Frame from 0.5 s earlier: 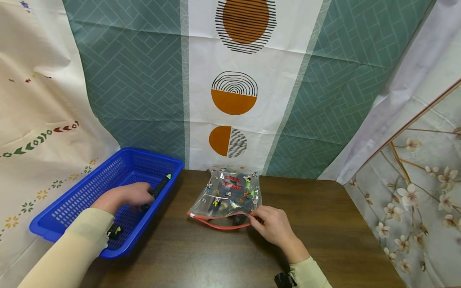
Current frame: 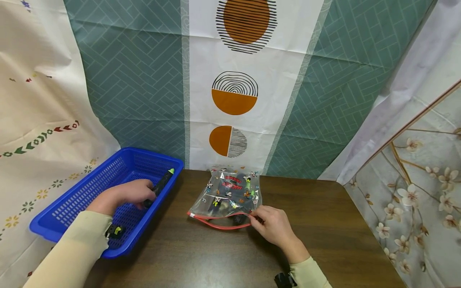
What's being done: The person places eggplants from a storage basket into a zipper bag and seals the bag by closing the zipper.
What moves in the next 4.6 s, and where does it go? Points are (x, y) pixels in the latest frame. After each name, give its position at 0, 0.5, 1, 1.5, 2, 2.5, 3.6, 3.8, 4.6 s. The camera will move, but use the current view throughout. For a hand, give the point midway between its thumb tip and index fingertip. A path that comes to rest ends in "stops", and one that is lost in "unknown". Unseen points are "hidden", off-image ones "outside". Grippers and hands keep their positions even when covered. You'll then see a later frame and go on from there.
dark eggplant with green stem: (158, 187) (159, 183) (161, 179) (166, 173) (173, 170) (186, 174) (206, 193) (210, 200) (215, 218)
left hand: (152, 196) (152, 194) (154, 188) (161, 182) (170, 181) (182, 185) (203, 203) (207, 210) (210, 230)

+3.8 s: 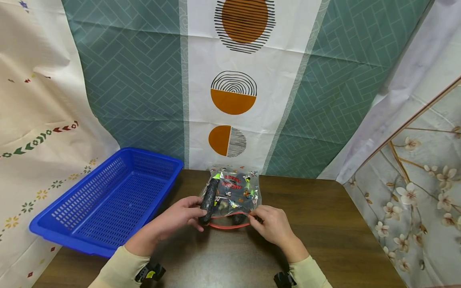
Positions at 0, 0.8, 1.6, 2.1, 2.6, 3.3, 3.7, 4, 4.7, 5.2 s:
dark eggplant with green stem: (209, 199) (214, 218) (213, 231) (210, 237) (208, 240) (208, 237) (210, 233) (211, 228) (213, 224) (214, 220)
left hand: (206, 209) (210, 229) (207, 242) (201, 249) (198, 252) (201, 248) (204, 245) (207, 238) stops

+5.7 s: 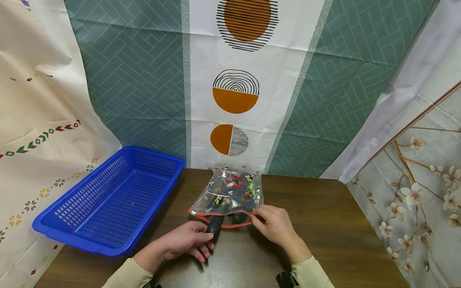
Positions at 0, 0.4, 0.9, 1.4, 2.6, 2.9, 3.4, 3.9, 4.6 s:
dark eggplant with green stem: (217, 215) (219, 210) (220, 206) (220, 205) (221, 202) (221, 201) stops
left hand: (211, 239) (214, 235) (216, 228) (217, 227) (221, 224) (222, 223) (223, 222) stops

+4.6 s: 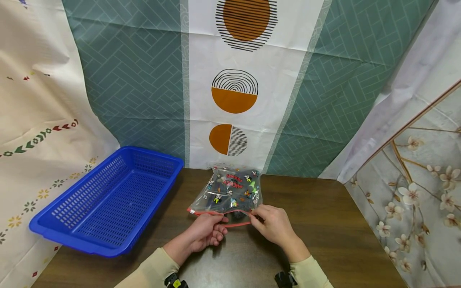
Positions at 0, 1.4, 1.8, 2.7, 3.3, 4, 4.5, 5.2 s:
left hand: (224, 220) (204, 225) (198, 213) (193, 215) stops
right hand: (249, 218) (251, 215) (253, 214) (255, 213) (255, 214) (235, 215) (211, 212) (200, 215)

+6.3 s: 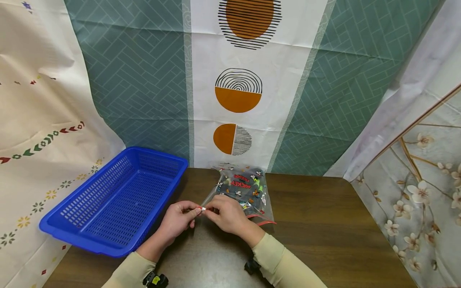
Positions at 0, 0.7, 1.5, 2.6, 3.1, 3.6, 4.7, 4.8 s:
right hand: (202, 213) (201, 212) (204, 213) (203, 213) (209, 214) (214, 215) (231, 217) (232, 217)

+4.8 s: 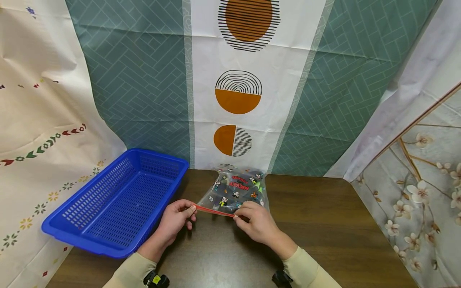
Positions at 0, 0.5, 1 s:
right hand: (233, 218) (241, 219) (249, 220)

